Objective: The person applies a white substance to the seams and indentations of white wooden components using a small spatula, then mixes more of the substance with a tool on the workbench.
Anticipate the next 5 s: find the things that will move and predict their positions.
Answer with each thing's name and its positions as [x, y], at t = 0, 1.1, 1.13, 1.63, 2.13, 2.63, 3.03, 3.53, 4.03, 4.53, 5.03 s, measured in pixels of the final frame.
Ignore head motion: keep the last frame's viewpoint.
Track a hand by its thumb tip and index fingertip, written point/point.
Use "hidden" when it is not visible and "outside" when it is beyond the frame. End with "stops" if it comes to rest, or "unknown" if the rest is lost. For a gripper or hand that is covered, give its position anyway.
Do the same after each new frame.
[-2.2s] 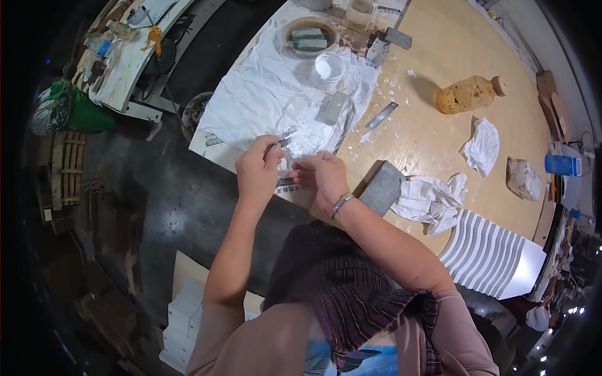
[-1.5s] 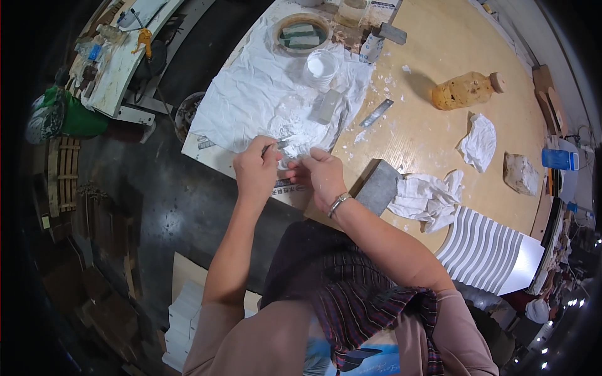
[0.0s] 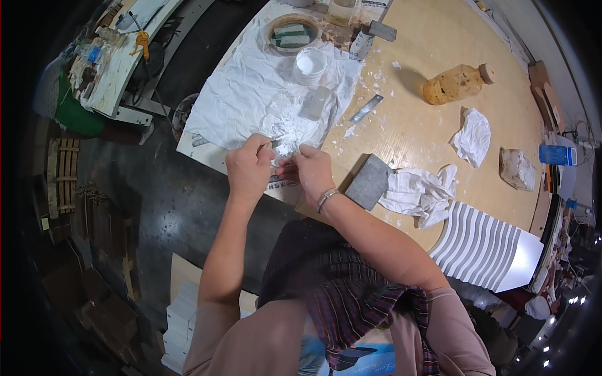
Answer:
small metal spatula: [275, 143] [274, 140] [273, 139] [272, 137] [271, 142] [269, 144] [267, 143] [267, 141] [268, 142] [275, 140] [342, 134]
left hand: [267, 147]/[269, 145] [265, 143]/[267, 141] [265, 143]/[267, 142] [264, 143]/[266, 142] [262, 145]/[266, 143] [264, 144]/[266, 142] [261, 145]/[264, 143] [260, 144]/[262, 142] [263, 143]/[266, 141] [265, 143]/[267, 140] [322, 139]/[336, 137]
right hand: [296, 155]/[293, 158] [297, 155]/[291, 159] [297, 155]/[291, 159] [295, 155]/[293, 159] [295, 154]/[291, 159] [295, 155]/[293, 159] [294, 155]/[293, 159] [294, 154]/[293, 158] [293, 155]/[290, 159] [297, 153]/[294, 156] [366, 191]/[356, 184]

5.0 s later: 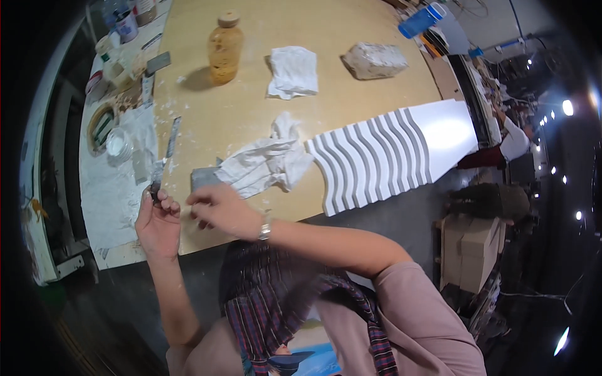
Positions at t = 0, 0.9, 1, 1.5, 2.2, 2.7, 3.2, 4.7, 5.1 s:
small metal spatula: [157, 179] [282, 170] [298, 178] [317, 190] [304, 173] [313, 187] [309, 172] [310, 169] [306, 167]
left hand: [147, 195]/[155, 185] [286, 178]/[277, 169] [301, 185]/[294, 175] [312, 194]/[312, 194] [301, 175]/[295, 178] [307, 188]/[303, 191] [302, 175]/[299, 178] [304, 171]/[302, 174] [301, 170]/[298, 173]
right hand: [196, 207]/[192, 206] [403, 100]/[401, 106] [401, 101]/[402, 111] [402, 100]/[407, 111] stops

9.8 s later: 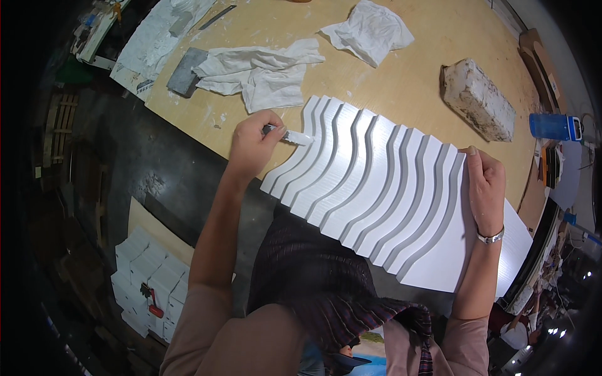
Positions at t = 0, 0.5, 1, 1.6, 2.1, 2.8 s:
small metal spatula: [291, 136] [291, 131] [288, 125] [288, 125] [280, 138] [274, 157]
left hand: [282, 129]/[279, 131] [283, 126]/[279, 128] [279, 122]/[277, 124] [279, 122]/[277, 122] [271, 131]/[267, 132] [269, 151]/[262, 152]

